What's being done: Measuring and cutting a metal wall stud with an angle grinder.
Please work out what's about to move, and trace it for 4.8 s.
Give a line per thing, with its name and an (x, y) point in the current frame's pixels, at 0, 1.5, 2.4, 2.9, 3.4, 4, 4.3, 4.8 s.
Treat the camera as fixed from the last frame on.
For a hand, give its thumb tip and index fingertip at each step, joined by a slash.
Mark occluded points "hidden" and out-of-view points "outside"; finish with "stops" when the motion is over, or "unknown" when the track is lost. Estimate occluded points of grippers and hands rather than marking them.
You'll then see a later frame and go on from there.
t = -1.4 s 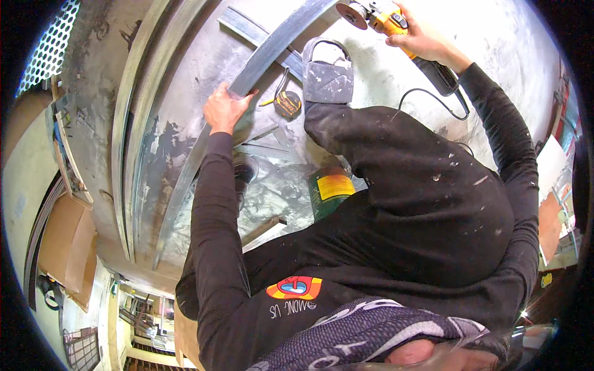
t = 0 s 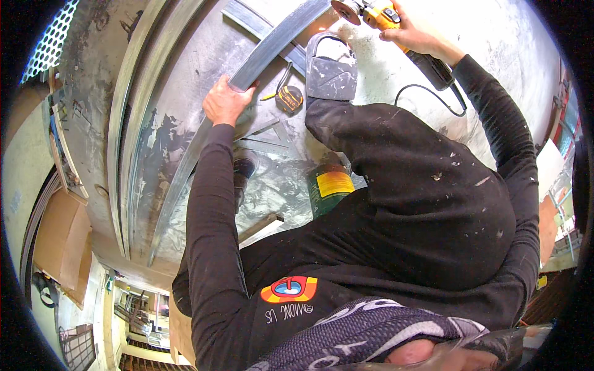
yellow and black angle grinder: (392, 25) (387, 18) (386, 15) (385, 13) (387, 16) (386, 14) (382, 9) (381, 10)
right hand: (389, 36)/(399, 1) (382, 29)/outside (379, 25)/outside (380, 24)/outside (382, 26)/outside (381, 22)/outside (377, 21)/outside (377, 20)/outside

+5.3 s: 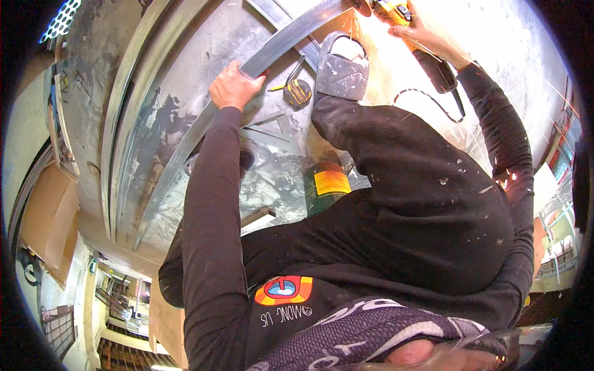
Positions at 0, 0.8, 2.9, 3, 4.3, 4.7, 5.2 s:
yellow and black angle grinder: (401, 19) (398, 14) (396, 15) (397, 14) (408, 16) (414, 31) (409, 31)
left hand: (265, 76)/(237, 69) (266, 75)/(237, 68) (266, 75)/(238, 70) (266, 75)/(238, 69) (257, 78)/(238, 75) (260, 75)/(249, 66) (261, 74)/(250, 65)
right hand: (395, 29)/outside (391, 26)/outside (390, 23)/outside (390, 22)/outside (397, 19)/outside (407, 39)/(416, 8) (403, 42)/(416, 11)

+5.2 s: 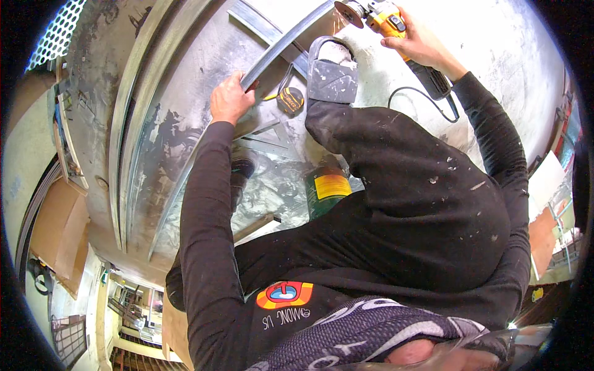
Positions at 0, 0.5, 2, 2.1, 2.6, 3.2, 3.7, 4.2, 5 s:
yellow and black angle grinder: (394, 28) (391, 20) (391, 22) (388, 19) (395, 21) (389, 16) (388, 15) (386, 15) (397, 19)
right hand: (389, 40)/(400, 7) (385, 32)/outside (385, 32)/outside (383, 31)/outside (388, 31)/outside (380, 26)/outside (382, 27)/outside (379, 24)/outside (386, 25)/outside

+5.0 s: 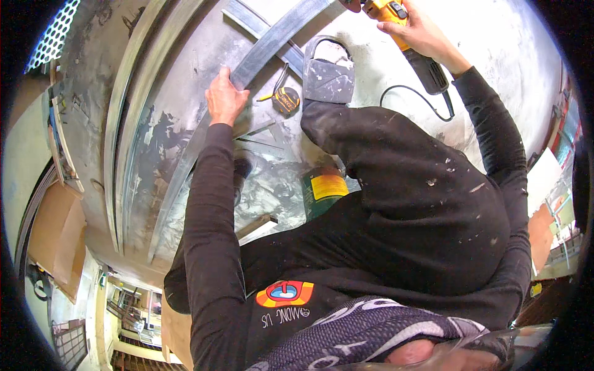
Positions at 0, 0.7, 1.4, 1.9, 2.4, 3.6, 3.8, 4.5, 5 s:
yellow and black angle grinder: (397, 19) (391, 22) (389, 17) (386, 15) (383, 12) (385, 11) (387, 14) (386, 13) (372, 10)
right hand: (386, 25)/outside (386, 33)/(403, 4) (381, 26)/outside (380, 24)/outside (377, 22)/outside (380, 21)/outside (380, 24)/outside (378, 21)/outside (372, 19)/outside

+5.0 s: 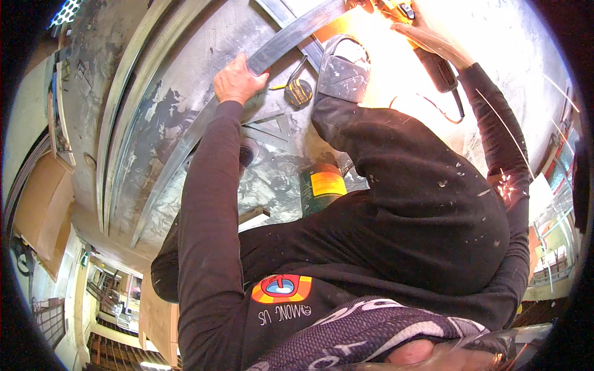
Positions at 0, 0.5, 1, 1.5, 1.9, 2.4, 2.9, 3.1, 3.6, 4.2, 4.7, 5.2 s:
yellow and black angle grinder: (405, 19) (416, 16) (412, 15) (420, 20) (412, 16) (409, 11) (414, 16) (415, 15) (429, 30) (424, 38) (422, 35) (423, 26)
long galvanized metal stud: (260, 62) (268, 57) (266, 58) (271, 54) (267, 58) (266, 59) (267, 58) (264, 59) (268, 62) (269, 59) stops
left hand: (269, 72)/(248, 58) (272, 69)/(252, 56) (272, 70)/(251, 56) (266, 74)/(246, 60) (272, 70)/(252, 55) (272, 70)/(251, 56) (274, 69)/(252, 54) (273, 68)/(252, 54) (271, 67)/(256, 61) (279, 65)/(265, 58) stops
right hand: (403, 27)/outside (405, 23)/outside (404, 22)/outside (395, 24)/outside (404, 22)/outside (401, 20)/outside (405, 23)/outside (407, 21)/outside (420, 38)/(435, 10) (416, 49)/(431, 18) (414, 44)/(428, 14) (414, 32)/(422, 1)

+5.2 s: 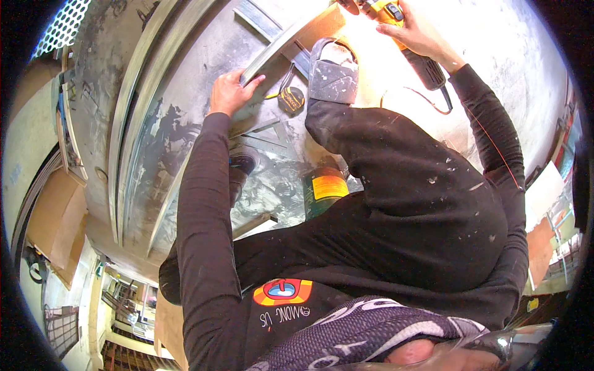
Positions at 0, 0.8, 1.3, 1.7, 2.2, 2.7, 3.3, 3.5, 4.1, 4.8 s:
yellow and black angle grinder: (393, 18) (401, 23) (398, 21) (400, 24) (397, 20) (398, 21) (394, 18) (394, 19) (401, 29) (418, 39)
right hand: (384, 26)/outside (392, 32)/(402, 2) (389, 31)/outside (390, 32)/(399, 2) (387, 28)/outside (389, 30)/outside (386, 29)/outside (388, 30)/outside (387, 37)/(400, 8) (402, 45)/(414, 16)

